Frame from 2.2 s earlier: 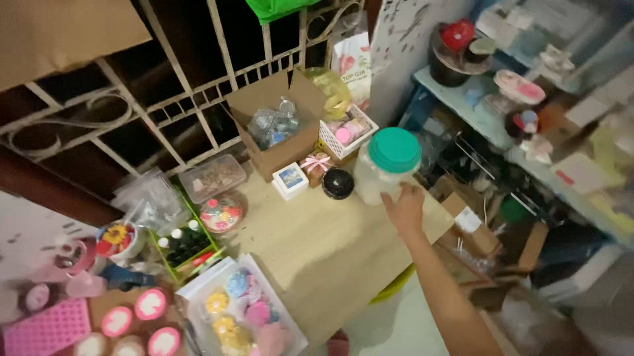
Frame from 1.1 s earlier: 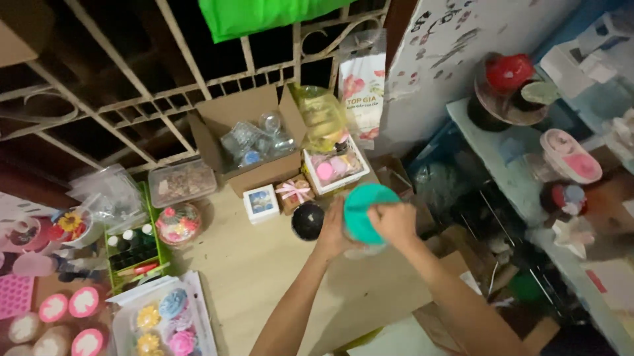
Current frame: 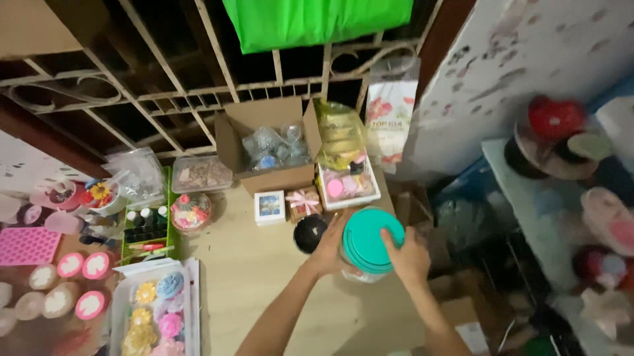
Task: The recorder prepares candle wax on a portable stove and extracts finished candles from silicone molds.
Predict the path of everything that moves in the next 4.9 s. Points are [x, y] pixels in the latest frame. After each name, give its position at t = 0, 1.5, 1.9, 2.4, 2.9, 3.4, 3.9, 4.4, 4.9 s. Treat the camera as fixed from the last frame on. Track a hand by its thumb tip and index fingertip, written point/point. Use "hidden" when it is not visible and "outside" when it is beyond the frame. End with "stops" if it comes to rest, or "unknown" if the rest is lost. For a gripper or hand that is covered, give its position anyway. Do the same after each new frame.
teal jar lid: [373, 239] [375, 249] [375, 255] [377, 254] [351, 261] [257, 310] [238, 305] [246, 316] [264, 315]
small black bowl: [310, 233] [310, 233] [310, 233] [310, 233] [310, 233] [314, 237] [310, 265] [317, 305] [317, 305]
left hand: [360, 275]/[352, 210] [355, 215]/[370, 224] [365, 227]/[367, 215] [364, 244]/[355, 226] [360, 275]/[343, 250] [257, 302]/[255, 287] [226, 314]/[229, 310] [223, 304]/[239, 299] [249, 317]/[263, 308]
right hand: [382, 230]/[404, 232] [368, 289]/[405, 237] [408, 272]/[413, 267] [394, 251]/[405, 245] [365, 272]/[364, 260] [321, 250]/[313, 263] [316, 282]/[310, 294] [368, 302]/[377, 302] [381, 296]/[385, 294]

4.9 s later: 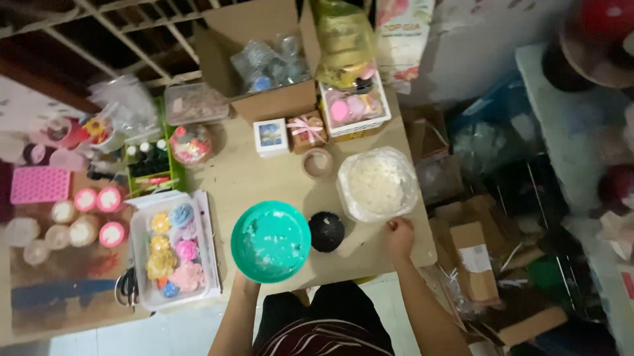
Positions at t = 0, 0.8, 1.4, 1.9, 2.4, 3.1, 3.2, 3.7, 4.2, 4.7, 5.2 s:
clear plastic jar of wax flakes: [377, 185] [377, 185] [377, 185] [377, 185] [377, 185] [366, 192] [366, 189] [364, 183] [364, 188] [365, 187] [360, 185]
teal jar lid: [270, 241] [218, 255] [209, 267] [240, 217] [238, 211] stops
small black bowl: [325, 231] [325, 231] [324, 229] [380, 269] [408, 288] [374, 183] [375, 181] [386, 183] [374, 196] [369, 185] [375, 185]
left hand: [259, 243]/[272, 236] [204, 251]/[217, 236] [201, 264]/[208, 251] [230, 223]/[237, 215] [265, 249]/[264, 247] [358, 231]/[335, 161] [360, 227]/[338, 160] stops
right hand: [389, 222]/[392, 221] [384, 207]/[389, 199] [335, 240]/[334, 234] [397, 283]/[392, 276] [423, 304]/[415, 291] [389, 186]/[405, 173] [387, 188]/[397, 176] [396, 180]/[402, 180] [379, 183]/[384, 183] [388, 177]/[388, 169] [398, 193]/[399, 196]

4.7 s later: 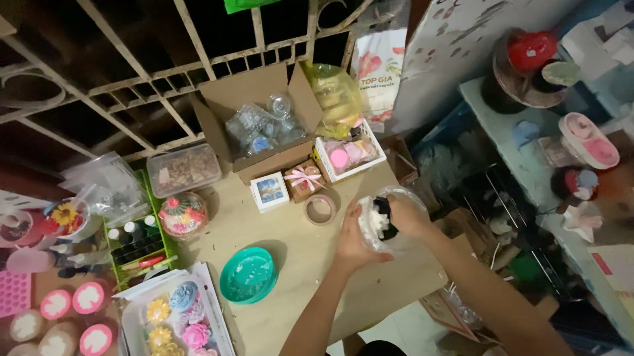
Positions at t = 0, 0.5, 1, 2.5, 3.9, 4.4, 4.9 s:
clear plastic jar of wax flakes: [390, 222] [386, 221] [387, 224] [235, 350] stops
small black bowl: [380, 219] [391, 218] [403, 216] outside outside outside outside
left hand: [390, 260]/[358, 204] [390, 260]/[357, 204] [388, 259]/[355, 204] outside outside outside outside
right hand: [394, 207]/[391, 199] [410, 221]/[410, 223] [422, 220]/[425, 226] outside outside outside outside

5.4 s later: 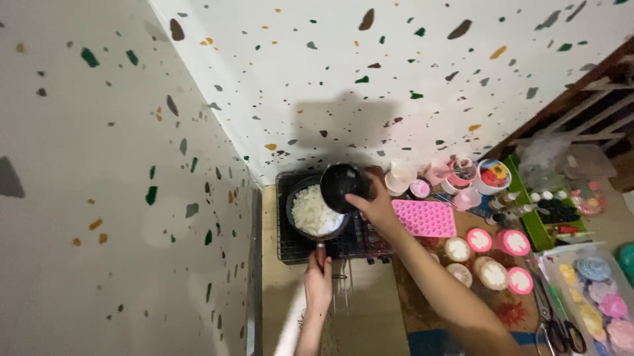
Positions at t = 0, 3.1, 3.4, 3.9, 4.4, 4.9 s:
small black bowl: [345, 188] hidden hidden outside outside outside
left hand: [327, 258]/[315, 251] [387, 258]/[377, 255] [395, 278]/[389, 276] [538, 322]/[536, 323] outside outside/[606, 268]

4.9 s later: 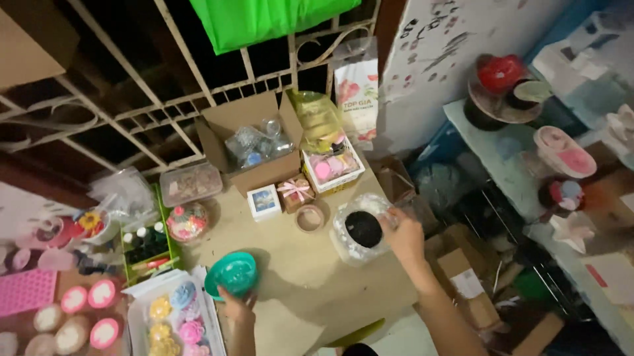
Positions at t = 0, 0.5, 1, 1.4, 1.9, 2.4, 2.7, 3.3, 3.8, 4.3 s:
teal jar lid: [232, 276] [323, 230] [408, 224] [414, 203] [375, 223] [374, 222] [372, 224] [365, 217] [363, 203] [363, 203]
left hand: [219, 290]/[217, 289] [294, 244]/[305, 235] [378, 226]/[382, 232] [324, 213]/[335, 217] [351, 248]/[340, 216] [369, 259]/[339, 211] [370, 259]/[339, 210] [364, 259]/[336, 208] [359, 238]/[332, 193] [347, 245]/[324, 221]
right hand: [381, 219]/[391, 212] [396, 226]/[372, 220] [459, 211]/[423, 204] [412, 212]/[419, 188] [365, 254]/[360, 223] [348, 227]/[365, 197] [374, 256]/[364, 205] [359, 243]/[356, 194] [387, 151]/[386, 150] [378, 173]/[375, 173]

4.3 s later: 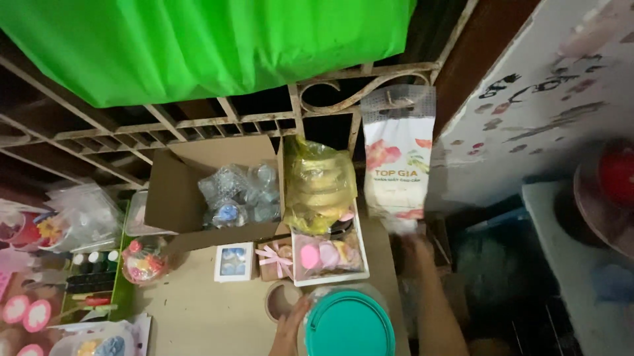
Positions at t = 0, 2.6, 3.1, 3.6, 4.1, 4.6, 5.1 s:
crumpled white tissue: [401, 225] [194, 332] [162, 304] [179, 293] outside outside outside
right hand: [404, 238]/[400, 236] [206, 318]/[201, 312] [168, 306]/[164, 306] [188, 295]/[179, 294] outside outside outside

